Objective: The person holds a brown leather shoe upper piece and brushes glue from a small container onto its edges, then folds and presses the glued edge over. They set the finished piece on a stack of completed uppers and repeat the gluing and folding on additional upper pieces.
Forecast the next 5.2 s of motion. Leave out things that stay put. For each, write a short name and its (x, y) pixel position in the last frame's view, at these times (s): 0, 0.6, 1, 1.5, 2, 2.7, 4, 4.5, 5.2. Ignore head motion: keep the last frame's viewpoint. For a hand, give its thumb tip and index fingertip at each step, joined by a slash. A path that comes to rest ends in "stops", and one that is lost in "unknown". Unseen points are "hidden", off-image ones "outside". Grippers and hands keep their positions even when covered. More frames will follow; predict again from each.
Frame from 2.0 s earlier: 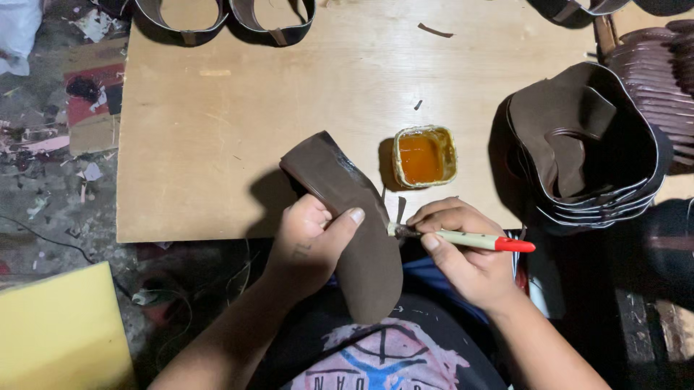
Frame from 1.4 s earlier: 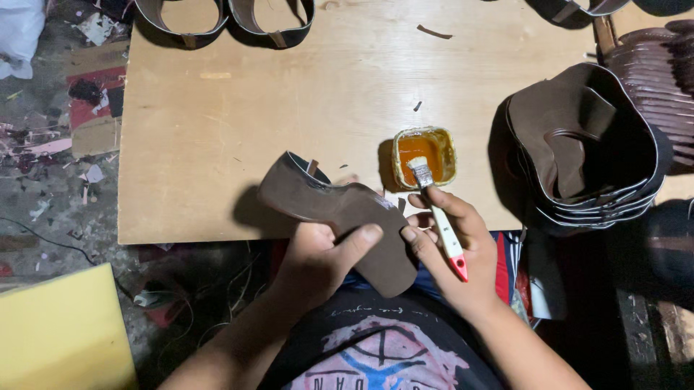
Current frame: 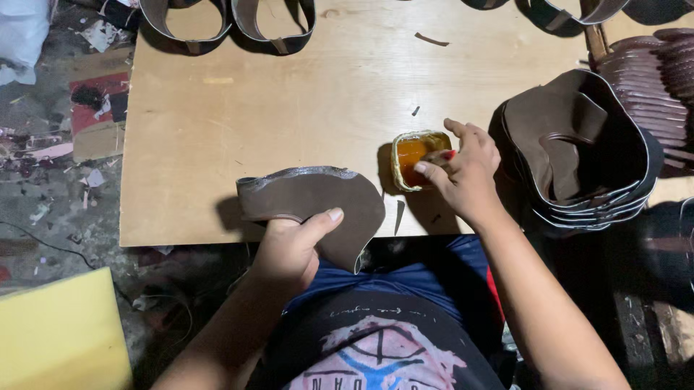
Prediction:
brown leather shoe upper: (320, 208) (355, 225) (349, 225) (341, 220) (345, 220) (336, 211) (309, 195) (338, 197) (349, 207)
glue brush with red-tipped handle: (436, 158) (472, 201) (480, 209) (483, 221) (480, 223) (473, 228) (437, 155) (478, 192) (477, 202)
left hand: (336, 212)/(340, 185) (363, 237)/(380, 214) (360, 240)/(380, 221) (355, 233)/(368, 214) (357, 234)/(368, 212) (361, 230)/(371, 206) (345, 226)/(347, 231) (360, 234)/(366, 243) (368, 240)/(370, 254)
right hand: (421, 166)/(438, 139) (446, 208)/(443, 198) (439, 212)/(441, 205) (442, 223)/(444, 215) (439, 223)/(439, 215) (442, 222)/(438, 210) (422, 166)/(426, 159) (449, 196)/(447, 184) (442, 199)/(443, 187)

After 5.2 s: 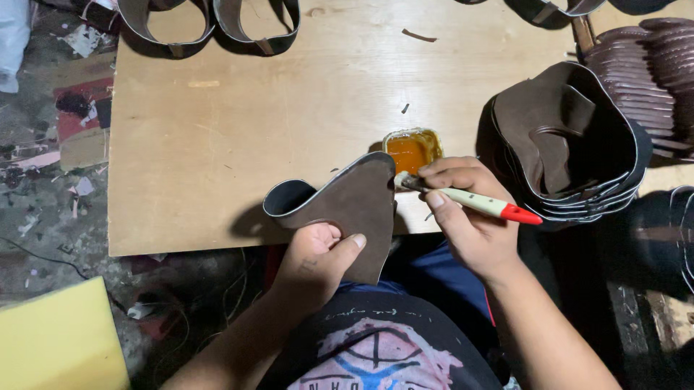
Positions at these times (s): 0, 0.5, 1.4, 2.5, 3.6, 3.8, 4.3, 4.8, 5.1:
brown leather shoe upper: (342, 208) (335, 203) (336, 201) (317, 189) (349, 205) (347, 201) (353, 202) (338, 185) (328, 184)
glue brush with red-tipped handle: (468, 199) (457, 221) (446, 232) (426, 223) (446, 233) (453, 236) (438, 231) (447, 239) (448, 258)
left hand: (362, 240)/(365, 254) (359, 231)/(365, 241) (360, 231)/(365, 242) (354, 218)/(361, 214) (356, 221)/(374, 215) (357, 217)/(373, 215) (361, 221)/(376, 213) (360, 241)/(351, 173) (354, 234)/(344, 171)
right hand: (434, 197)/(435, 185) (423, 226)/(421, 217) (417, 234)/(416, 228) (395, 246)/(417, 197) (424, 231)/(413, 216) (429, 235)/(417, 220) (421, 228)/(414, 210) (423, 239)/(412, 218) (418, 251)/(412, 233)

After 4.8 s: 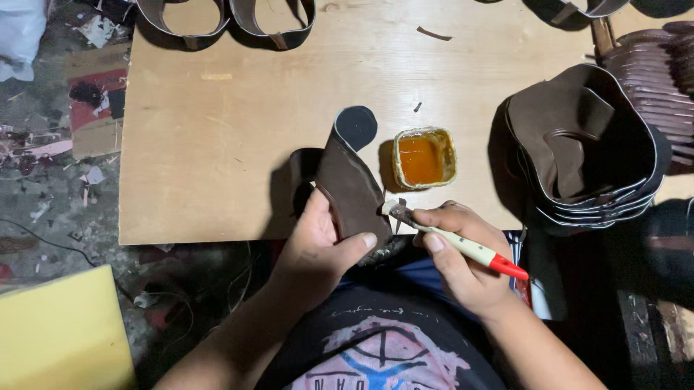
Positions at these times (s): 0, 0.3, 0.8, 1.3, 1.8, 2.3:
brown leather shoe upper: (347, 182) (338, 180) (332, 179) (324, 176) (344, 193) (377, 215)
glue brush with red-tipped handle: (455, 241) (457, 259) (458, 240) (488, 187) (466, 180) hidden
left hand: (368, 239)/(361, 170) (362, 232)/(354, 168) (356, 217)/(351, 170) (316, 203)/(335, 169) (356, 258)/(358, 249) (373, 252)/(369, 248)
right hand: (431, 239)/(420, 217) (426, 251)/(421, 233) (440, 244)/(423, 230) (487, 178)/(466, 184) (482, 173)/(453, 196) (427, 226)/(445, 153)

